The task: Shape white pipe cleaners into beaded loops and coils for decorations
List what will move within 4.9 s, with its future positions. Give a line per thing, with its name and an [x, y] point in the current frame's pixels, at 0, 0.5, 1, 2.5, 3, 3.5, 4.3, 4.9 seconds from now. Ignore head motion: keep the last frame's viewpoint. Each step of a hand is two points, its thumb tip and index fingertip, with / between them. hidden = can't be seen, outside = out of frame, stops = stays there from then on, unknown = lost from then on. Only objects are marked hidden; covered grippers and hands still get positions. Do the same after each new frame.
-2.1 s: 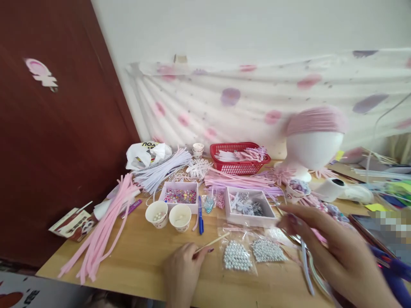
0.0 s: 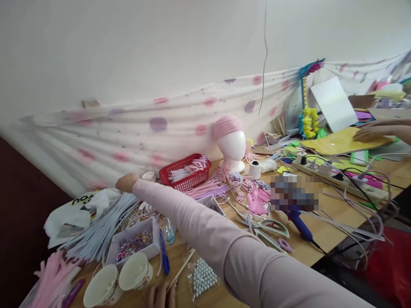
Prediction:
white pipe cleaner: hidden hidden hidden [69, 190] [10, 203] outside [254, 224] [284, 225]
white pipe cleaner: hidden hidden hidden hidden hidden outside [215, 199] [211, 215]

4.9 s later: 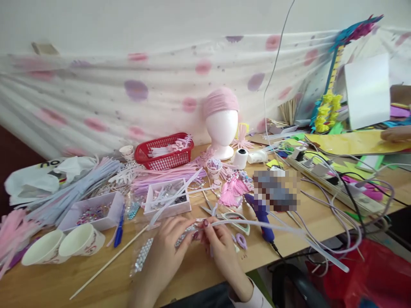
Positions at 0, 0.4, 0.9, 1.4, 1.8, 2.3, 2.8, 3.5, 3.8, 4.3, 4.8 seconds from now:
white pipe cleaner: [241, 222] [213, 253] [199, 257] [182, 302] outside [189, 238] [172, 259] [194, 230] [195, 218] [189, 228] [201, 220]
left hand: [189, 232]/[196, 224] [177, 245]/[174, 228] [183, 247]/[177, 230] [163, 288]/outside [161, 286]/[166, 305] [164, 258]/[164, 266] [110, 269]/[127, 262] [152, 240]/[150, 252] [158, 239]/[150, 254] [149, 250]/[136, 269] [164, 251]/[152, 269]
right hand: [204, 221]/[200, 234] [200, 247]/[193, 252] [197, 261]/[190, 258] unknown

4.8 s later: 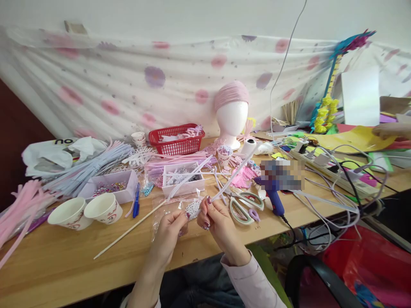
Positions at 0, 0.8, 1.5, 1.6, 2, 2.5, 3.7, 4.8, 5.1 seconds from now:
white pipe cleaner: [226, 186] [226, 190] [234, 179] [232, 180] [221, 192] [210, 191] [211, 189] [176, 208] [176, 206]
left hand: [190, 213]/[179, 229] [188, 207]/[173, 221] [193, 216]/[178, 220] [194, 215]/[183, 222] [189, 209]/[177, 215] [187, 215]/[171, 219] [186, 213]/[183, 226] [177, 206]/[169, 220] [176, 203]/[170, 220]
right hand: [207, 198]/[205, 215] [210, 195]/[209, 210] [206, 193]/[203, 211] [205, 194]/[200, 210] [186, 219]/[189, 216] [182, 222]/[183, 224] [184, 217]/[185, 221] [186, 214]/[173, 211] [184, 211]/[176, 212]

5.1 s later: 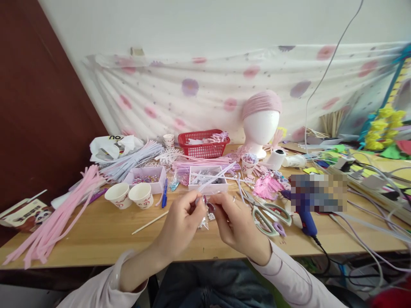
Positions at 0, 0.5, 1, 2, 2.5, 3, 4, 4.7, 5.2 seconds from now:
white pipe cleaner: [207, 202] [237, 223] [211, 198] [211, 203] [219, 214] [217, 212] [228, 218] [219, 211] [212, 207]
left hand: [207, 199]/[202, 213] [207, 208]/[200, 214] [211, 196]/[208, 208] [210, 204]/[211, 214] [208, 217]/[208, 223] [208, 210]/[205, 221] [221, 217]/[213, 231] [218, 208]/[217, 208] [211, 207]/[213, 211]
right hand: [214, 207]/[207, 207] [210, 205]/[213, 209] [222, 203]/[210, 201] [222, 207]/[211, 207] [217, 221]/[221, 222] [218, 213]/[210, 212] [221, 223]/[218, 227] [223, 210]/[220, 218] [215, 207]/[213, 203]

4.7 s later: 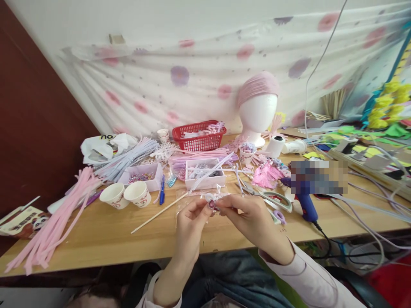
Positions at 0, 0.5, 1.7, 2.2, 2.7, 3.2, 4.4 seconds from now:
white pipe cleaner: [215, 204] [208, 201] [209, 212] [203, 202] [201, 210] [191, 201] [194, 200]
left hand: [214, 202]/[213, 202] [207, 202]/[209, 205] [204, 204]/[204, 202] [200, 199]/[204, 203] [196, 198]/[197, 199] [184, 193]/[185, 193] [191, 197]/[193, 203]
right hand: [219, 203]/[217, 211] [211, 202]/[208, 197] [202, 192]/[207, 202] [202, 197]/[202, 203] [199, 195]/[198, 204] [196, 209]/[190, 207] [205, 200]/[207, 209]

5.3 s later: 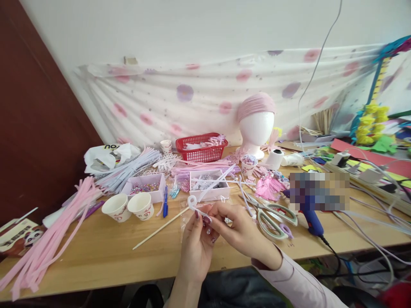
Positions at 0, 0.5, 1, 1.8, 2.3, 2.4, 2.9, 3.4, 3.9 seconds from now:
white pipe cleaner: [200, 211] [202, 207] [199, 227] [193, 231] [202, 234] [206, 238] [210, 237] [207, 237] [205, 236]
left hand: [202, 213]/[206, 207] [198, 214]/[203, 211] [205, 216]/[204, 229] [186, 220]/[190, 220] [196, 225]/[197, 224] [197, 225]/[199, 225] [196, 224]/[202, 230] [198, 224]/[204, 236] [198, 218]/[205, 224]
right hand: [206, 217]/[208, 226] [208, 215]/[209, 224] [211, 225]/[212, 236] [206, 231]/[207, 245] [202, 229]/[203, 244] [203, 230]/[201, 239] [204, 227]/[205, 235] [206, 228]/[203, 237] [206, 230]/[208, 246]

